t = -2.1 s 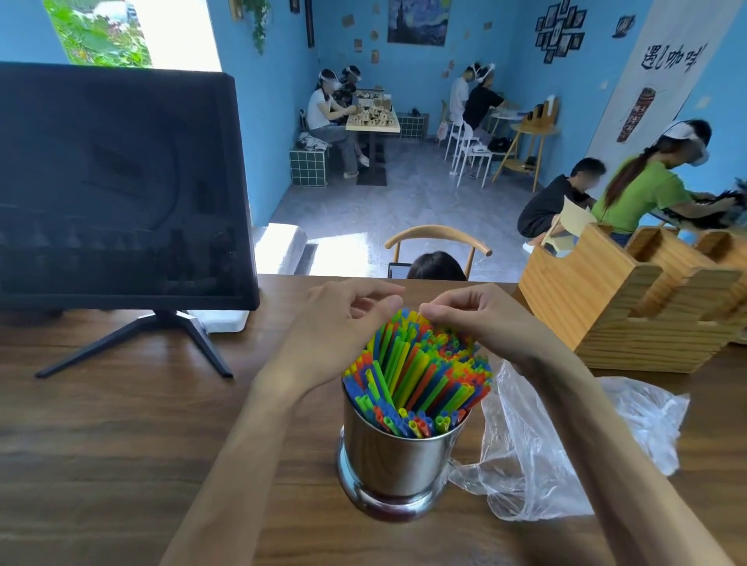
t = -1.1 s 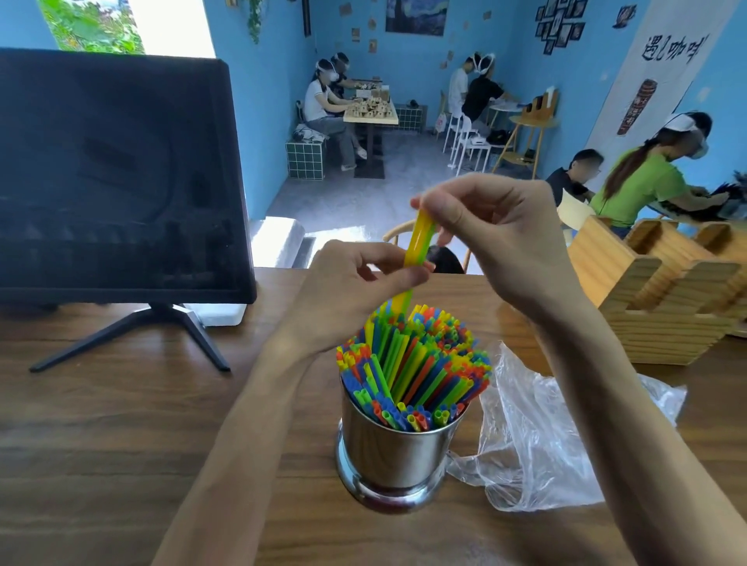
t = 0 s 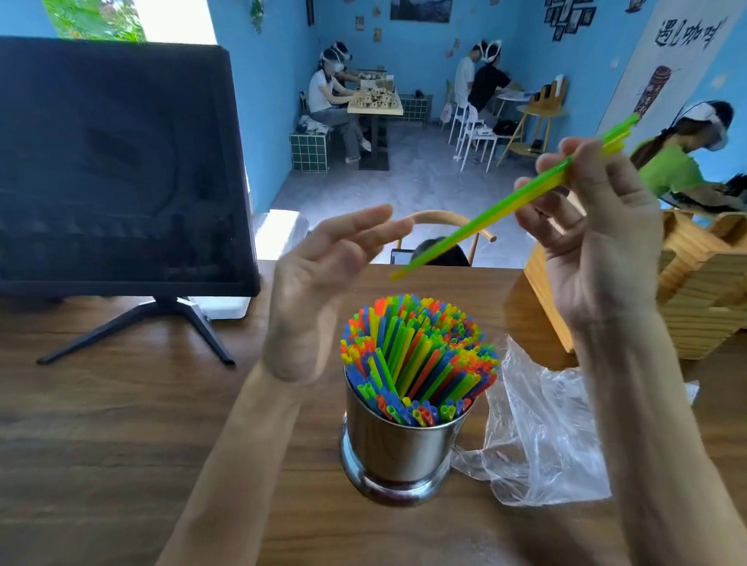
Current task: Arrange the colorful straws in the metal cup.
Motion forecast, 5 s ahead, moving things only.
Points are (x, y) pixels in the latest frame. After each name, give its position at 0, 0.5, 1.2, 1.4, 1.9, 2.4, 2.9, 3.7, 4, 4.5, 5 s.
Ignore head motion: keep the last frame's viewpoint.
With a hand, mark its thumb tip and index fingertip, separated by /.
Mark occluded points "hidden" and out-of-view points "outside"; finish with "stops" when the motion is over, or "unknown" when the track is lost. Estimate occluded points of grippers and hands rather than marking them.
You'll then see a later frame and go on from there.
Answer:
green and yellow straws: (516, 198) (422, 345) hidden hidden hidden hidden hidden hidden hidden hidden hidden
left hand: (368, 235)/(388, 212) (405, 288)/(414, 291) (410, 318)/(431, 298) (410, 317)/(438, 302) (427, 359)/(445, 320) (429, 336)/(437, 311) (421, 336)/(438, 317) (400, 358)/(434, 330) (393, 332)/(426, 312) (411, 324)/(433, 319) (413, 332)/(435, 325)
right hand: (579, 143)/(561, 149) (414, 310)/(421, 295) (453, 321)/(434, 287) (454, 322)/(427, 299) (472, 314)/(446, 302) (484, 322)/(464, 308) (475, 343)/(449, 334) (443, 374)/(442, 348) (434, 379)/(430, 352) (430, 393)/(421, 355) (420, 384)/(420, 375)

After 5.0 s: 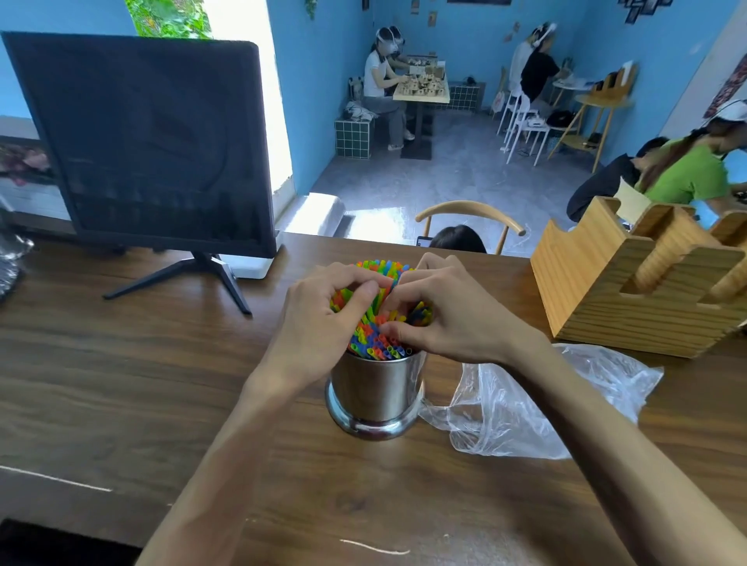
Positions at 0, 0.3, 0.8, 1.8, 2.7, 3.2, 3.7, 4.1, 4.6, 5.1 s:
red and yellow straws: hidden (392, 311) (400, 283) (326, 205) hidden hidden hidden hidden hidden hidden
blue and yellow straw pair: hidden hidden hidden hidden hidden (399, 294) (401, 265) (454, 188) (350, 201) (370, 271)
left hand: (374, 283)/(390, 278) (386, 285)/(394, 273) (401, 258)/(409, 252) (291, 160)/(300, 157) (395, 294)/(411, 278) (396, 286)/(398, 268) (404, 266)/(404, 260) (402, 258)/(409, 251) (273, 154)/(276, 150) (362, 201)/(365, 181)
right hand: (378, 327)/(382, 322) (391, 291)/(395, 283) (392, 245)/(398, 228) (388, 282)/(396, 272) (402, 285)/(407, 261) (407, 284)/(411, 272) (402, 224)/(401, 210) (515, 91)/(525, 72) (434, 250)/(441, 238) (381, 320)/(384, 304)

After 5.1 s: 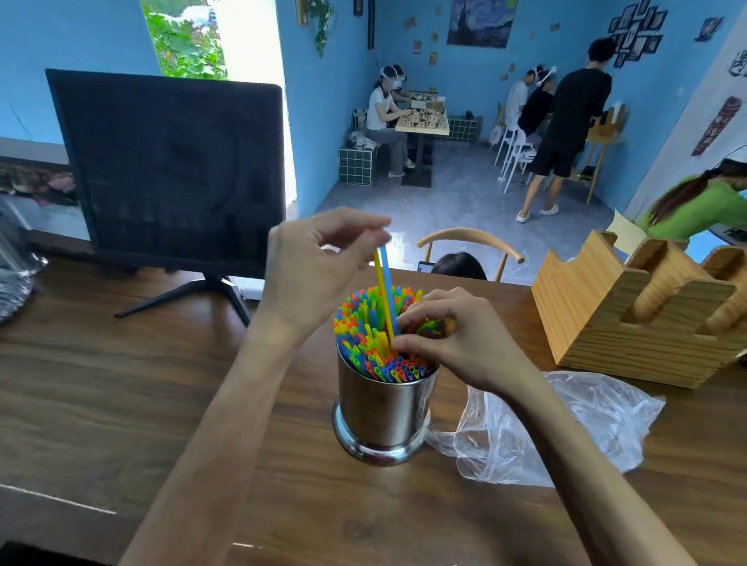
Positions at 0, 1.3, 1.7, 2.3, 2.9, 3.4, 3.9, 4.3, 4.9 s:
red and yellow straw pair: hidden hidden hidden (397, 229) (460, 250) hidden hidden hidden hidden
left hand: (381, 233)/(386, 216) (397, 319)/(404, 290) (402, 307)/(404, 287) (390, 183)/(384, 142) (393, 315)/(391, 300) (379, 303)/(376, 286) (392, 315)/(386, 286) (401, 299)/(400, 285) (326, 176)/(322, 155)
right hand: (394, 344)/(397, 329) (420, 303)/(412, 295) (419, 301)/(414, 298) (406, 270)/(389, 261) (482, 219)/(477, 222) (399, 291)/(394, 285) (418, 284)/(393, 290) (418, 283)/(397, 284) (437, 273)/(431, 276)

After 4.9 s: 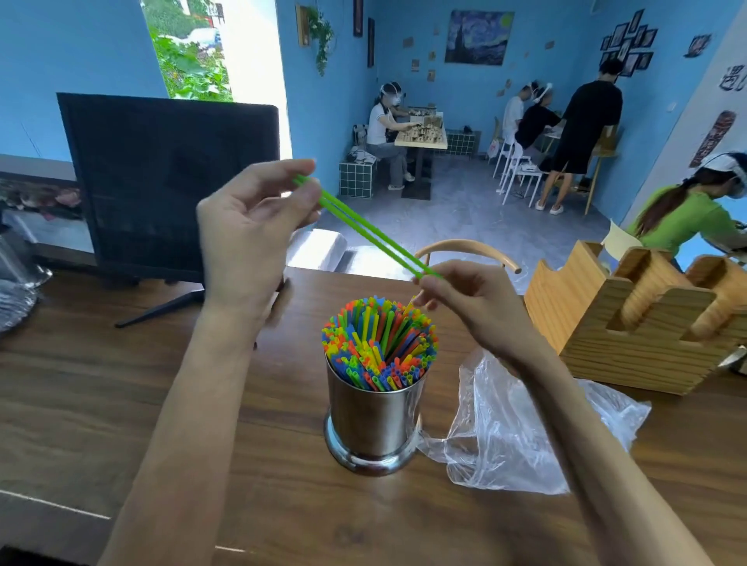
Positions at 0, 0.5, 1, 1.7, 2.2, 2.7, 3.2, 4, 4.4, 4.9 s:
green straw pair: (368, 230) (439, 245) (400, 315) hidden hidden hidden hidden hidden hidden hidden
red and blue straw pair: hidden hidden hidden hidden (376, 318) (369, 212) (438, 247) hidden hidden hidden
bunch of yellow and blue straws: hidden hidden hidden hidden hidden hidden hidden hidden (372, 304) (366, 255)
left hand: (313, 191)/(310, 172) (381, 321)/(374, 308) (358, 307)/(360, 301) (378, 323)/(377, 309) (385, 301)/(379, 290) (336, 164)/(323, 136) (374, 318)/(364, 310) (389, 298)/(386, 309) (391, 266)/(386, 271) (363, 182)/(367, 185)
right hand: (422, 281)/(416, 285) (471, 203)/(468, 205) (397, 293)/(403, 273) (392, 320)/(394, 319) (390, 309)/(387, 296) (395, 268)/(387, 260) (479, 195)/(477, 184) (407, 288)/(391, 314) (397, 280)/(389, 275) (373, 274)/(356, 273)

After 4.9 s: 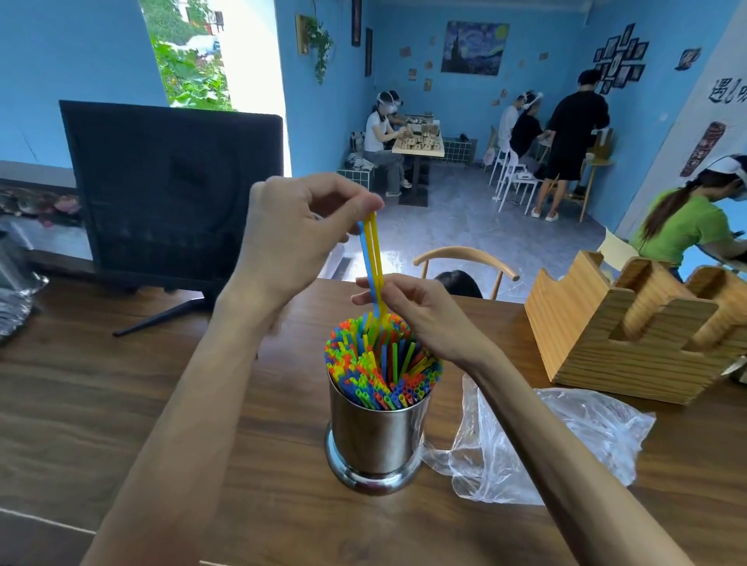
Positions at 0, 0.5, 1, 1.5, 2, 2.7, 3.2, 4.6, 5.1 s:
bunch of yellow and blue straws: (373, 266) (355, 247) (346, 246) (401, 226) (381, 265) hidden hidden hidden hidden
left hand: (374, 195)/(378, 198) (283, 189)/(292, 198) (258, 202)/(268, 207) (324, 280)/(321, 270) (348, 302)/(345, 274) (351, 297)/(347, 267) (363, 303)/(373, 293) (332, 276)/(329, 271) (370, 305)/(375, 300)
right hand: (380, 285)/(362, 283) (422, 282)/(409, 279) (404, 271)/(398, 265) (443, 197)/(444, 192) (382, 231)/(384, 218) (362, 323)/(349, 302) (386, 319)/(386, 314) (478, 257)/(474, 255) (381, 318)/(385, 319)

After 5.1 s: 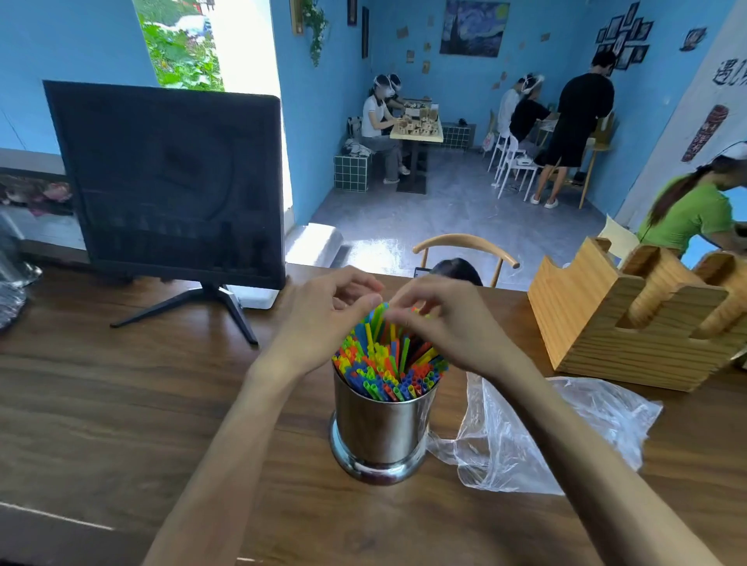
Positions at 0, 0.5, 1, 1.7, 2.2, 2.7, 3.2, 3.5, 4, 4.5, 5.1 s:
bunch of blue and green straws: hidden hidden (383, 318) (368, 240) (405, 263) (430, 239) (387, 311) (394, 319) (383, 324) hidden hidden
single blue straw: hidden hidden hidden hidden hidden hidden hidden hidden (360, 317) (351, 243) (427, 288)
left hand: (376, 295)/(380, 290) (395, 324)/(398, 311) (403, 289)/(409, 275) (302, 209)/(293, 194) (344, 290)/(338, 278) (364, 314)/(359, 283) (373, 301)/(374, 266) (389, 301)/(394, 282) (356, 274)/(350, 258) (267, 238)/(247, 246) (366, 318)/(364, 320)
right hand: (387, 308)/(391, 309) (435, 274)/(421, 287) (409, 284)/(393, 285) (441, 264)/(427, 262) (430, 247)/(425, 249) (437, 218)/(434, 219) (367, 326)/(373, 326) (369, 333)/(376, 331) (374, 322)/(376, 317) (391, 291)/(387, 267) (419, 293)/(442, 227)

